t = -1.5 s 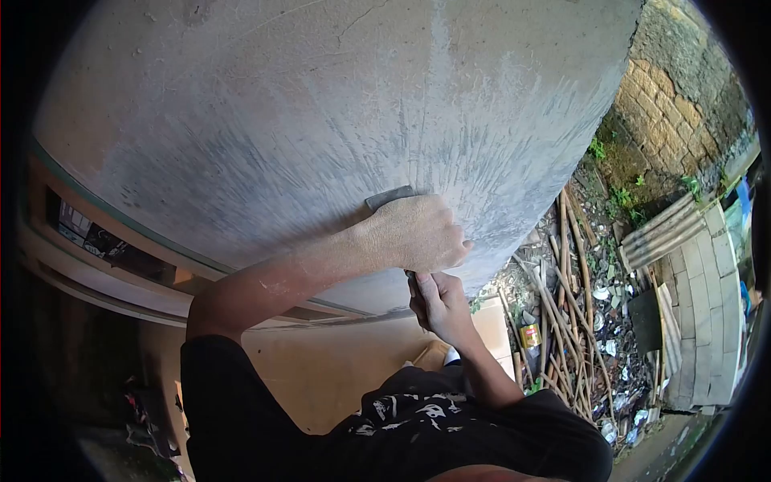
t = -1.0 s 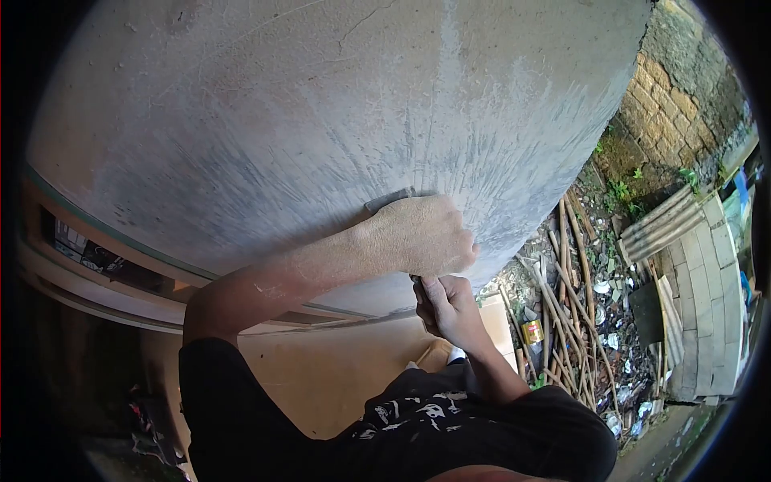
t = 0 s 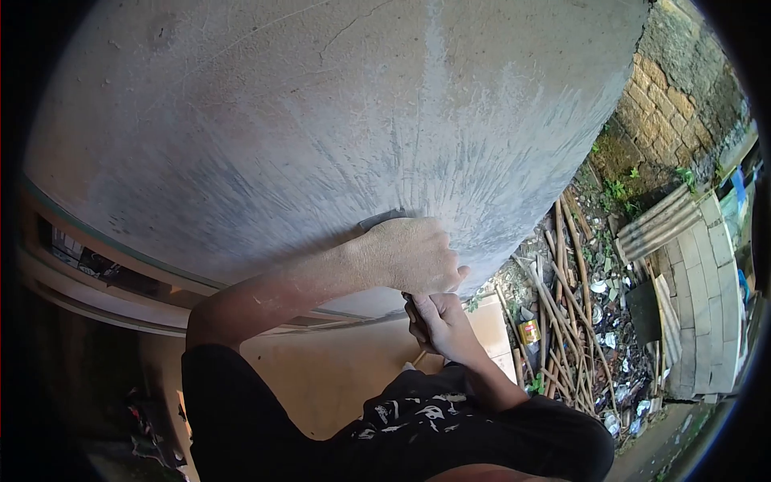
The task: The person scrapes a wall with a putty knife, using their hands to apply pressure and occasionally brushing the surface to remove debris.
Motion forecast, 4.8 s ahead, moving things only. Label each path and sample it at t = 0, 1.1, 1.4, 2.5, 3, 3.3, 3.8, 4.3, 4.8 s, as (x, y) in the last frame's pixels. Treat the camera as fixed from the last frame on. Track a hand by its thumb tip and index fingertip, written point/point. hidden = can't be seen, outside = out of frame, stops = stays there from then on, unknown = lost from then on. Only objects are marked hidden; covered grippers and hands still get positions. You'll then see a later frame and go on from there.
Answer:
putty knife with red and black handle: (404, 270) (397, 283) (398, 283) (413, 272) (442, 291) (507, 282) (555, 292) (602, 332) (609, 346)
left hand: (432, 277)/(450, 259) (425, 287)/(423, 272) (427, 286)/(424, 270) (440, 273)/(440, 259) (453, 283)/(442, 280) (411, 303)/(417, 297) (448, 260)/(478, 245) (391, 119)/(418, 38) (526, 303)/(515, 288)
right hand: (415, 289)/(422, 327) (411, 299)/(412, 333) (408, 301)/(414, 327) (425, 287)/(429, 315) (451, 299)/(458, 321) (508, 305)/(503, 305) (554, 308)/(528, 312) (599, 346)/(575, 345) (609, 361)/(588, 353)

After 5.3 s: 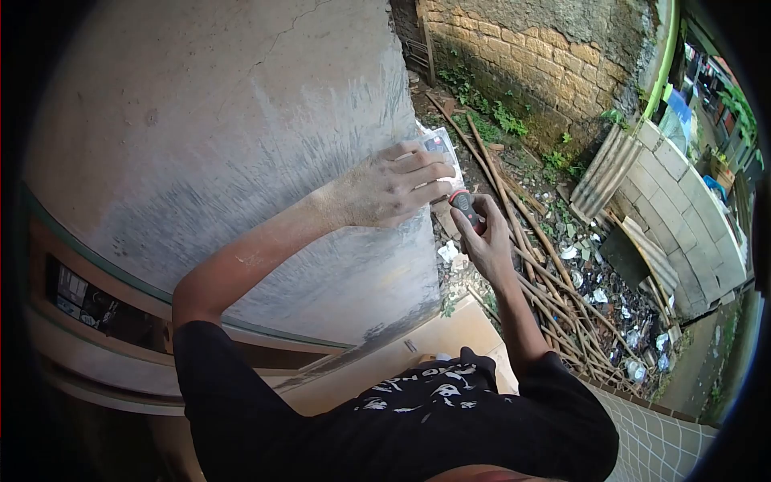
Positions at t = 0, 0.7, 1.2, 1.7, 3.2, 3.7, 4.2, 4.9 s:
putty knife with red and black handle: (454, 188) (467, 196) (419, 192) (383, 221) (422, 173) (421, 154) (415, 156) (401, 167)
left hand: (424, 200)/(445, 187) (385, 158)/(407, 138) (394, 183)/(409, 168) (426, 167)/(404, 169) (387, 207)/(387, 200) (402, 218)/(398, 211) (430, 176)/(438, 166) (395, 181)/(393, 167)
right hand: (458, 211)/(465, 203) (470, 214)/(466, 221) (423, 210)/(418, 215) (391, 239)/(388, 245) (433, 188)/(439, 194) (445, 168)/(428, 177) (424, 185)/(435, 159) (414, 202)/(414, 173)

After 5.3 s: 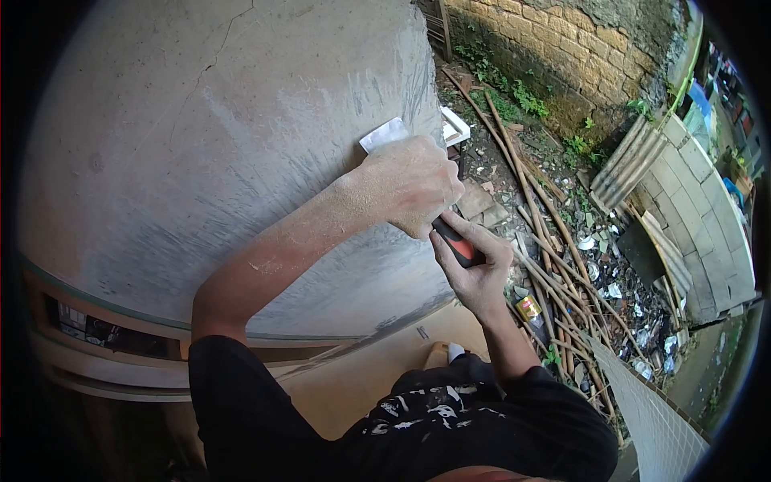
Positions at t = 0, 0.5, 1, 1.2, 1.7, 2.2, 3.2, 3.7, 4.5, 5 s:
putty knife with red and black handle: (422, 195) (420, 198) (415, 204) (408, 160) (416, 190) (419, 197) (436, 181) (434, 178) (409, 180) (398, 203)
left hand: (415, 214)/(417, 198) (417, 216)/(418, 196) (411, 224)/(412, 205) (412, 185)/(409, 164) (414, 208)/(412, 190) (407, 210)/(404, 197) (416, 201)/(423, 187) (413, 196)/(421, 184) (394, 201)/(396, 187) (389, 221)/(389, 209)
right hand: (437, 239)/(443, 210) (435, 236)/(442, 210) (432, 240)/(438, 215) (426, 204)/(435, 175) (427, 226)/(434, 200) (442, 226)/(432, 243) (449, 218)/(436, 228) (440, 218)/(432, 227) (419, 222)/(411, 237) (408, 245)/(409, 261)

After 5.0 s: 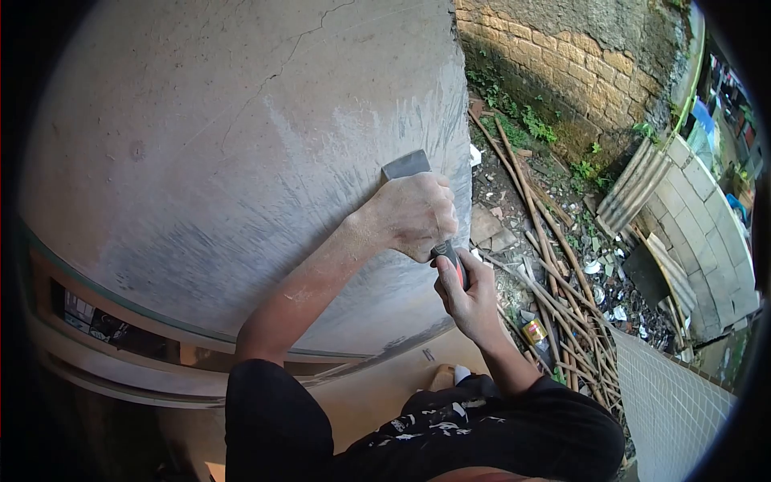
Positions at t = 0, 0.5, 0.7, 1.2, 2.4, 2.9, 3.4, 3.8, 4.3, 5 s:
left hand: (420, 237)/(422, 225) (412, 222)/(411, 211) (416, 234)/(416, 222) (419, 235)/(421, 225) (421, 247)/(419, 235) (418, 243)/(419, 232) (416, 232)/(416, 220) (415, 230)/(414, 220) (426, 243)/(422, 229) (419, 244)/(422, 226)
right hand: (440, 259)/(438, 274) (435, 240)/(423, 256) (445, 244)/(430, 265) (451, 247)/(430, 270) (447, 253)/(426, 278) (445, 250)/(429, 278) (442, 239)/(427, 267) (447, 233)/(427, 263) (452, 240)/(434, 271) (452, 238)/(437, 268)

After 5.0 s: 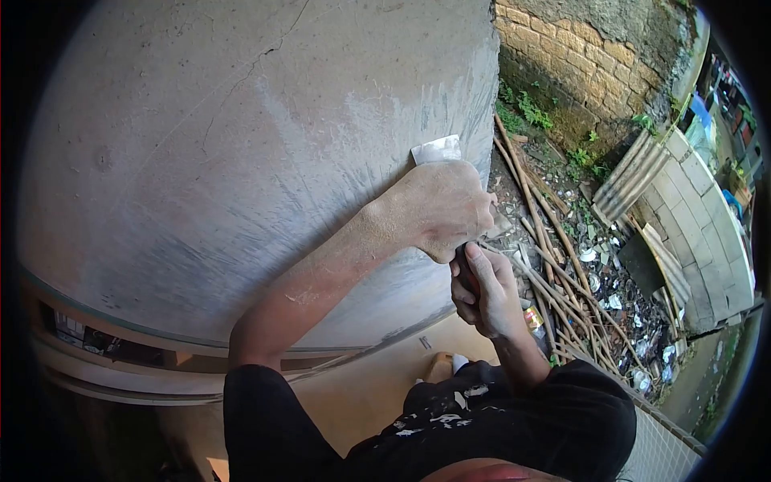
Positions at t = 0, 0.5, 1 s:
right hand: (476, 245)/(458, 277) (453, 243)/(438, 271) (471, 249)/(456, 281)

